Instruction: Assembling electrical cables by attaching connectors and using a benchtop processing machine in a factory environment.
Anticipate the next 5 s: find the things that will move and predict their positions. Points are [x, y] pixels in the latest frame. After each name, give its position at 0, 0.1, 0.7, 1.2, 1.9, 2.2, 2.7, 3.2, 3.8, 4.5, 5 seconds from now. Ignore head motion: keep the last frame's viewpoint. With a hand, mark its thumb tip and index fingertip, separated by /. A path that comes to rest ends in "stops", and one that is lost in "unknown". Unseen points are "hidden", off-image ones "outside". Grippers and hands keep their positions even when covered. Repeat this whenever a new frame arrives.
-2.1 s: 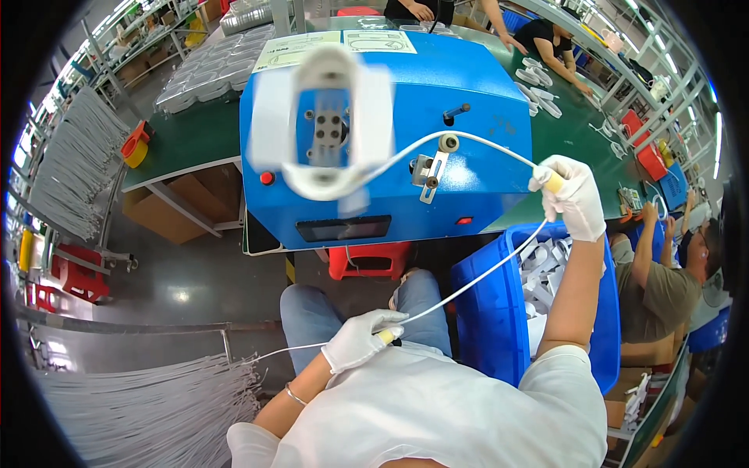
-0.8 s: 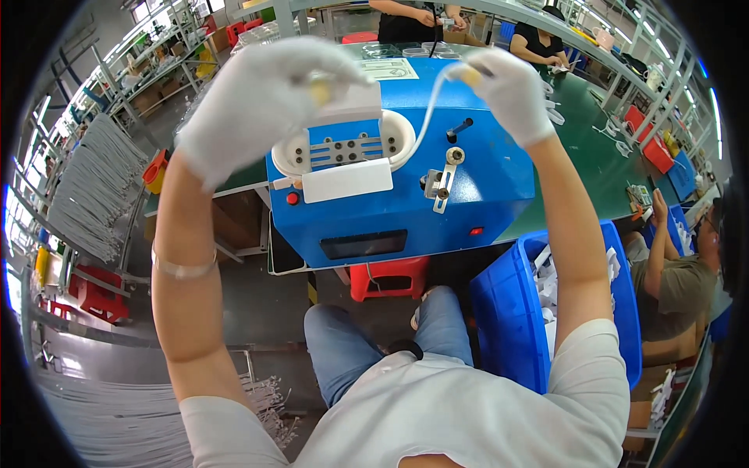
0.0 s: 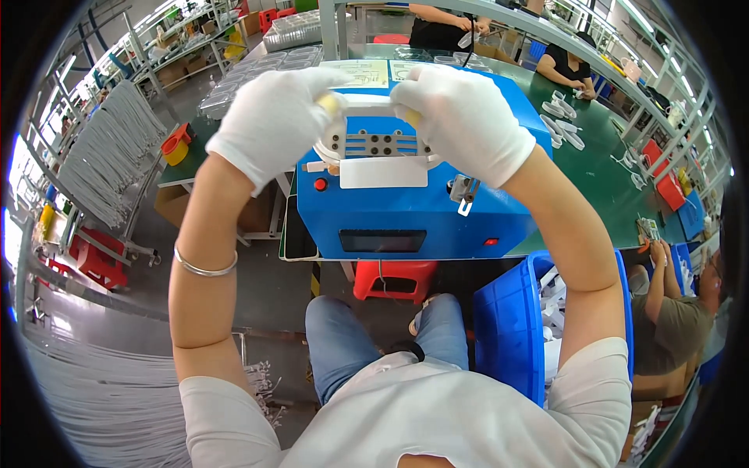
white cable: [372, 108] [374, 114] [357, 113] [352, 114] [373, 136] [376, 132] [481, 110] [632, 176] stops
white paper cable sleeve: [382, 140] [380, 142] [379, 142] [374, 141] [378, 148] [380, 141] [472, 123] [635, 179] stops
white paper cable sleeve: hidden hidden hidden hidden hidden hidden hidden hidden [550, 248] [383, 132] [385, 134]
left hand: [331, 105]/[337, 98] [350, 109]/[353, 99] [356, 114]/[357, 89] [357, 113]/[360, 98] [317, 147]/[322, 122] [330, 182]/[343, 172] [419, 269]/[377, 130] [356, 273]/[345, 227] [495, 236]/[486, 189] [319, 122]/[317, 105] [347, 181]/[360, 184]
right hand: [417, 115]/[410, 105] [417, 118]/[410, 103] [393, 107]/[384, 98] [403, 107]/[394, 102] [427, 92]/[399, 93] [404, 127]/[394, 107] [450, 73]/[445, 82] [584, 243]/[584, 239] [568, 222]/[561, 217] [449, 128]/[447, 106] [435, 108]/[431, 80]

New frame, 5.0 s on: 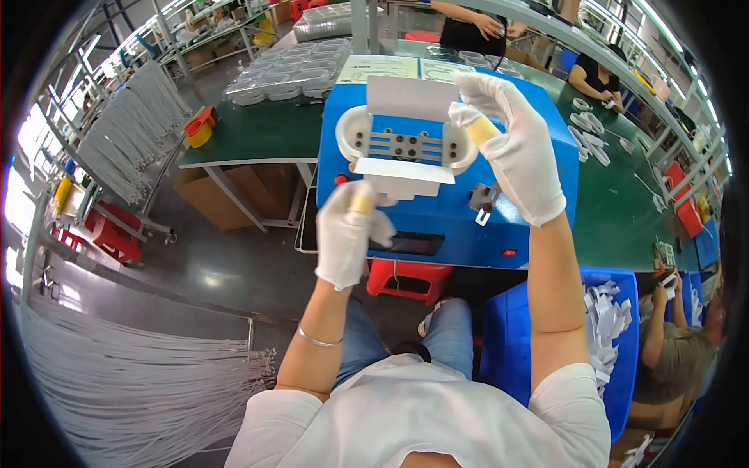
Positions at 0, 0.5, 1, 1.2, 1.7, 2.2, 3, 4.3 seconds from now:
white cable: hidden hidden hidden [76, 353] [59, 341] [233, 320] [531, 242] [509, 288]
left hand: [366, 179]/[380, 183] [256, 207]/[244, 195] [79, 340]/[80, 349] [76, 344]/[81, 348] [57, 339]/[60, 345] [399, 325]/[403, 306] [281, 292]/[305, 301] [342, 157]/[337, 154]
right hand: [460, 112]/[457, 83] [529, 147]/[528, 103] [519, 202]/[505, 155] [506, 207]/[485, 167] [467, 234]/[444, 208] [272, 372]/[252, 318] [577, 256]/[578, 237] [586, 211]/[581, 210]

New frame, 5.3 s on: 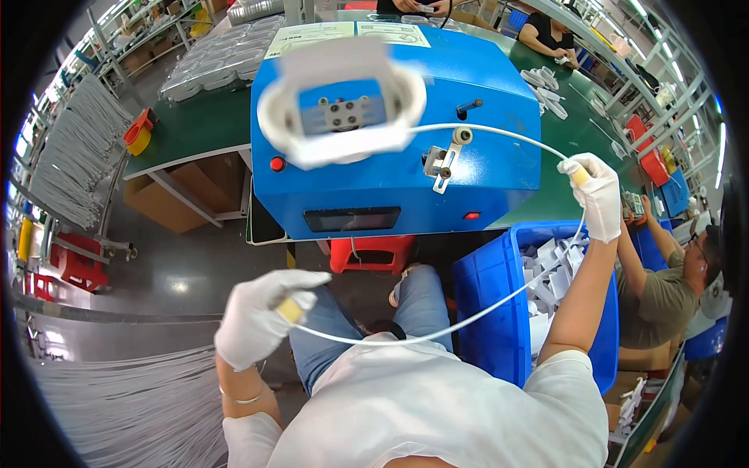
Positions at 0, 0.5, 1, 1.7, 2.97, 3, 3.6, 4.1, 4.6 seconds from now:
white paper cable sleeve: [342, 103] [342, 103] [342, 103] [342, 103] [352, 108] stops
white cable: [559, 154] [505, 156] [483, 142] [409, 122] [358, 73] [357, 74] [345, 71] [346, 71] [350, 92]
left hand: [312, 296]/[318, 278] [416, 316]/[422, 293] [400, 322]/[406, 311] [347, 87]/[378, 67] [317, 75]/[320, 57] [316, 73]/[319, 51] [316, 80]/[317, 54] [314, 77]/[310, 65] [254, 130]/[259, 92]
right hand: [569, 159]/[565, 164] [518, 167]/[513, 181] [526, 168]/[518, 191] [477, 66]/[484, 55] [365, 50]/[359, 49] [357, 47]/[351, 47] [367, 67]/[353, 57] [333, 66]/[355, 74] [369, 62]/[348, 62]

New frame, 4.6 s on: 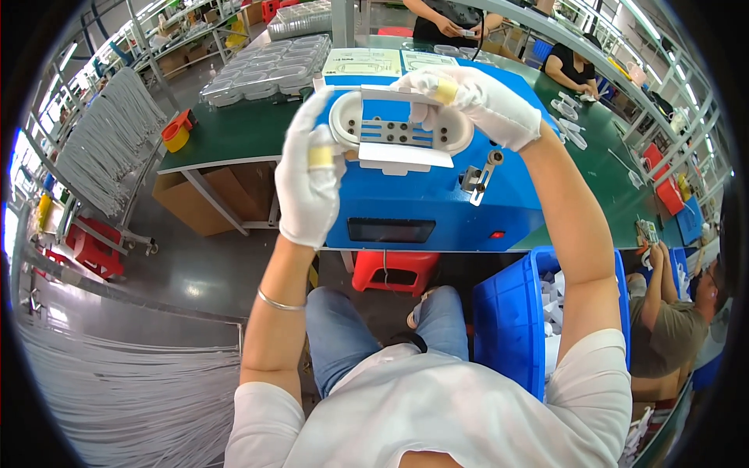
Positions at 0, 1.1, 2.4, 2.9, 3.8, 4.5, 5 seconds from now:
white paper cable sleeve: [401, 126] [613, 152] stops
white cable: [400, 115] [615, 156] stops
white cable: hidden hidden hidden hidden [76, 358] [370, 292] [544, 267]
left hand: [319, 137]/[324, 106] [341, 262]/[319, 215] [324, 122]/[332, 87] [382, 170]/[391, 173] [77, 353]/[73, 350] [391, 332]/[387, 316] [201, 312]/[217, 328]
right hand: [422, 90]/[401, 89] [573, 262]/[568, 255] [461, 119]/[460, 100] [447, 90]/[442, 77] [491, 212]/[474, 184] [397, 292]/[394, 300] [556, 272]/[534, 270]

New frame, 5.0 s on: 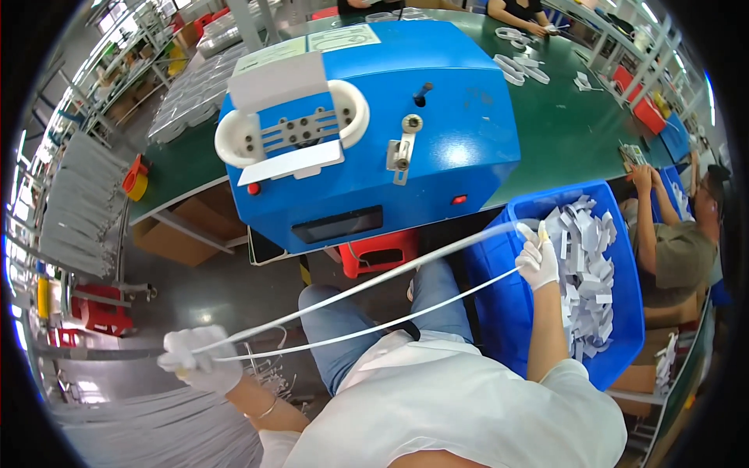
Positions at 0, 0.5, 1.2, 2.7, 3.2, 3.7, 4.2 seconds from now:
white cable: [515, 228] [391, 253] [446, 233] [524, 127] [500, 140] [449, 121] [368, 118]
left hand: [176, 356]/[198, 365] [237, 233]/[273, 234] [243, 158]/[242, 162] [372, 314]/[380, 296] [371, 327]/[373, 311] [415, 305]/[423, 289] [265, 72]/[288, 54]
right hand: [540, 222]/[515, 225] [433, 259]/[423, 263] [507, 169]/[507, 176] [543, 135]/[542, 145] [504, 147]/[505, 173] [488, 148]/[487, 173] [411, 33]/[414, 27]

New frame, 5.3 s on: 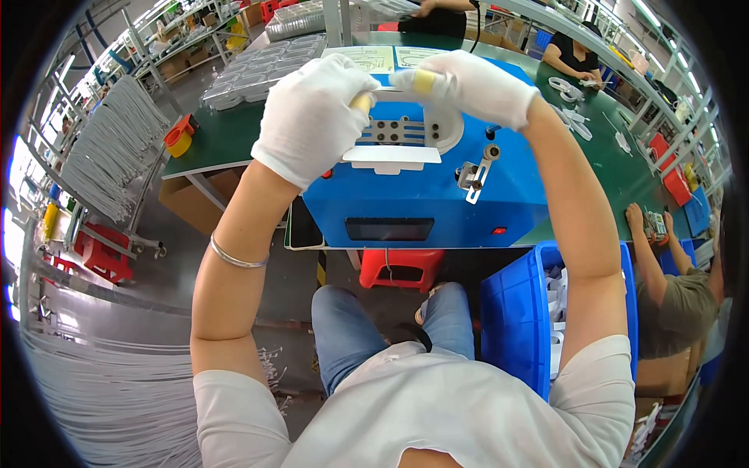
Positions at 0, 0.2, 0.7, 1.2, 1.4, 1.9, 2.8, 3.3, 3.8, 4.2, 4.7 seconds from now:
white paper cable sleeve: [393, 126] [395, 123] [391, 127] [390, 128] [392, 126] [388, 126] [518, 74] [577, 202] stops
white cable: [392, 98] [395, 100] [382, 95] [379, 96] [384, 98] [386, 114] [569, 129] [574, 213] stops
white paper cable sleeve: hidden hidden hidden hidden hidden hidden hidden hidden [577, 245] [508, 275] [398, 124]
left hand: [367, 97]/[371, 88] [367, 96]/[371, 87] [364, 109]/[368, 79] [363, 94]/[367, 80] [363, 96]/[362, 85] [320, 131]/[325, 103] [413, 307]/[380, 152] [362, 280]/[351, 234] [416, 262]/[414, 240] [494, 229]/[498, 189] [341, 98]/[339, 84]
right hand: [416, 93]/[411, 90] [398, 69]/[396, 76] [410, 90]/[396, 80] [407, 90]/[398, 83] [379, 87]/[390, 87] [430, 74]/[404, 86] [547, 71]/[537, 74] [581, 249]/[585, 243] [584, 264]/[583, 257] [544, 278]/[550, 279] [467, 109]/[459, 88]

